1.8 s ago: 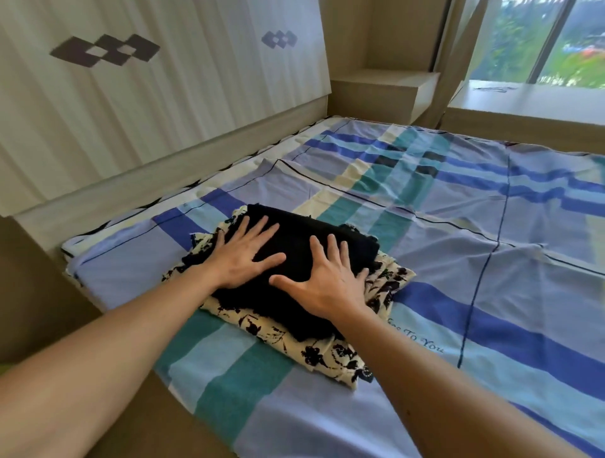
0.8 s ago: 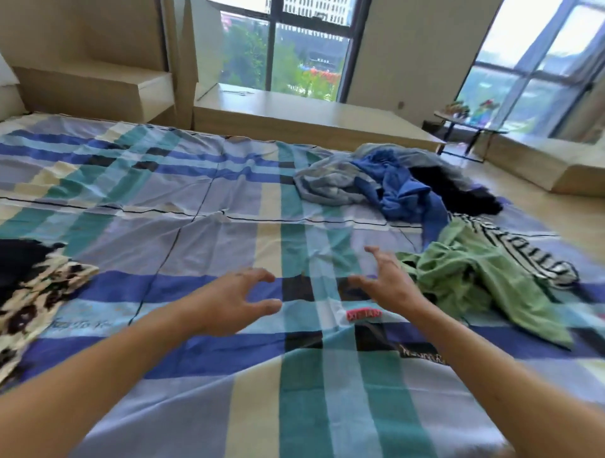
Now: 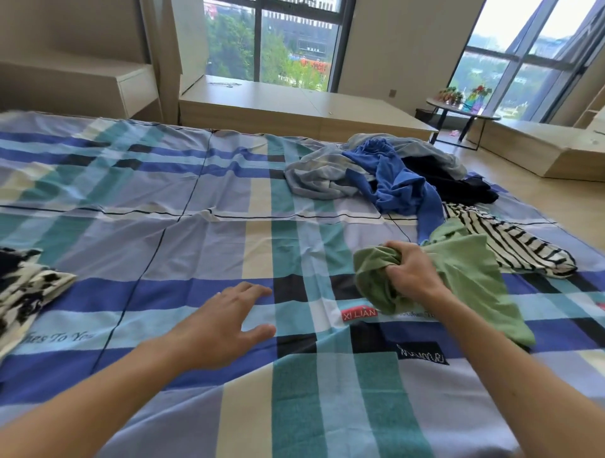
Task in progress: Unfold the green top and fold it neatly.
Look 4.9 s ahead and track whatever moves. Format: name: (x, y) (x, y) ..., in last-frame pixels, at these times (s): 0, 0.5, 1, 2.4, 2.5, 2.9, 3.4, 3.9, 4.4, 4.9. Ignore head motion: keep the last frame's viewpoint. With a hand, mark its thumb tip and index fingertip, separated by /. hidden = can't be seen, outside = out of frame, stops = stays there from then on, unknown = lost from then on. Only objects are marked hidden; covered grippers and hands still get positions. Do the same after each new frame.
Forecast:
green top: (444, 274) (283, 291) (226, 268) (291, 353) (292, 353) (285, 336) (280, 117) (161, 32) (204, 94) (216, 61)
left hand: (277, 322)/(276, 282) (269, 283)/(265, 270) (203, 196)/(253, 206) (193, 328)/(215, 298) (194, 330)/(210, 320) (178, 241)/(187, 234) outside outside outside outside
right hand: (388, 266)/(376, 262) (308, 234)/(302, 222) (256, 283)/(260, 238) (333, 284)/(340, 299) (321, 283)/(333, 290) (344, 263)/(334, 250) outside outside outside outside

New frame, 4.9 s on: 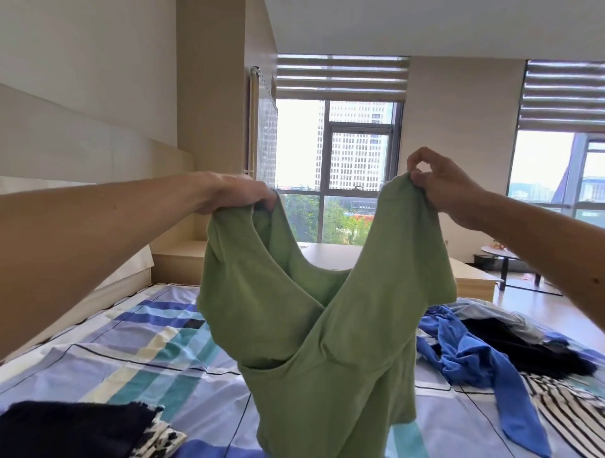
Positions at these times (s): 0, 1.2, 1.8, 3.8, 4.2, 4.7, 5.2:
green top: (326, 335) (301, 369) (300, 320) outside outside outside outside
left hand: (274, 209)/(267, 215) (291, 220)/(287, 230) (293, 223)/(314, 213) outside outside/(306, 418) outside outside
right hand: (412, 169)/(405, 175) (340, 217)/(342, 217) (313, 253)/(307, 228) outside (306, 436)/(312, 408) outside outside

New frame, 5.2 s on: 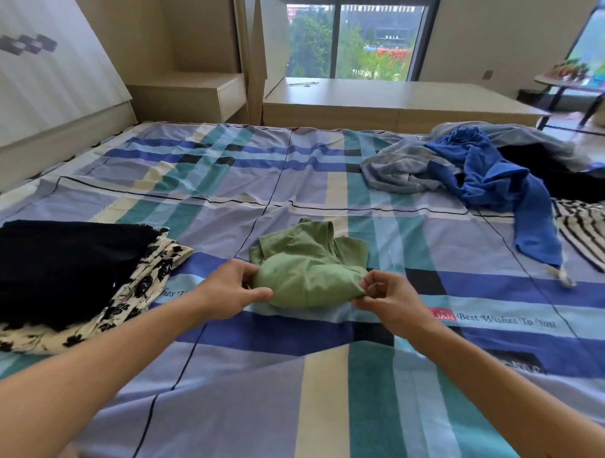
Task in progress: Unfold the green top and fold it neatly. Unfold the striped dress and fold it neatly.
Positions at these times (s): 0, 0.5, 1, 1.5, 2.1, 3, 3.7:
green top: (308, 269) (303, 294) (299, 291) (207, 266) outside outside (161, 210)
left hand: (275, 295)/(271, 294) (243, 339)/(234, 341) (299, 268)/(288, 277) (234, 239)/(198, 186) (21, 245)/outside (59, 254)/(57, 233) (313, 268)/(307, 244)
right hand: (349, 307)/(358, 299) (375, 315)/(370, 308) (328, 301)/(349, 262) (284, 261)/(271, 219) (72, 215)/(48, 168) (23, 275)/(83, 229) (354, 249)/(371, 222)

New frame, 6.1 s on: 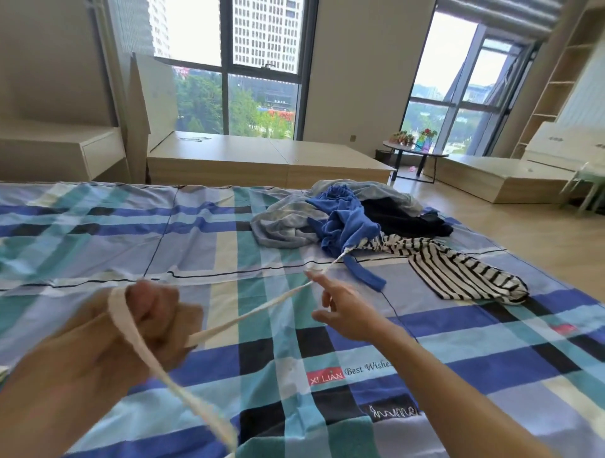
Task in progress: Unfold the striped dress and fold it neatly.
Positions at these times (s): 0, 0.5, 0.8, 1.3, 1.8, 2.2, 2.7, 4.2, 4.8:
black-and-white striped dress: hidden (417, 271) (412, 284) (406, 300) (338, 353) (222, 356) (235, 368) (219, 367) (222, 359)
right hand: (314, 310)/(304, 276) (199, 368)/(205, 392) outside (332, 314)/(332, 309) (224, 371)/(206, 347) (278, 413)/(262, 346) (260, 372)/(249, 367) (317, 262)/(299, 274) (328, 262)/(322, 271)

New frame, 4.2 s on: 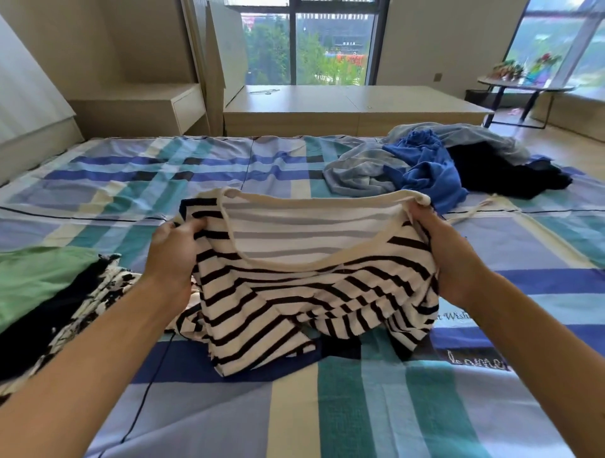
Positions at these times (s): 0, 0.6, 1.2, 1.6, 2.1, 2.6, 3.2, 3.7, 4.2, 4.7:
black-and-white striped dress: (307, 288) (310, 282) outside hidden hidden hidden (295, 212) (291, 251) (305, 298) (313, 285)
left hand: (206, 220)/(215, 211) (238, 204)/(241, 216) outside unknown
right hand: (406, 198)/(383, 212) (417, 201)/(408, 211) outside unknown

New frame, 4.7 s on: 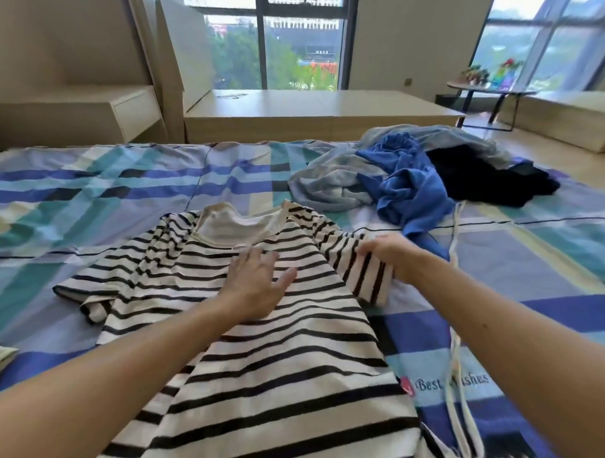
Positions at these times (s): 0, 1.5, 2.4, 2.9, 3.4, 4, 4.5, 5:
black-and-white striped dress: (269, 340) (252, 345) (250, 338) (230, 325) (233, 326) (243, 340) (249, 340) (254, 331)
left hand: (294, 267)/(279, 251) (293, 312)/(280, 274) (96, 273)/(59, 277) (34, 225)/(35, 240) (25, 222)/(23, 229) (206, 275)/(199, 255) (204, 253)/(195, 241) (205, 247)/(196, 213)
right hand: (359, 251)/(362, 251) (320, 250)/(323, 236) (232, 266)/(248, 237) (139, 287)/(158, 256) (117, 300)/(135, 265) (221, 257)/(233, 251) (270, 259)/(261, 235) (304, 256)/(289, 209)

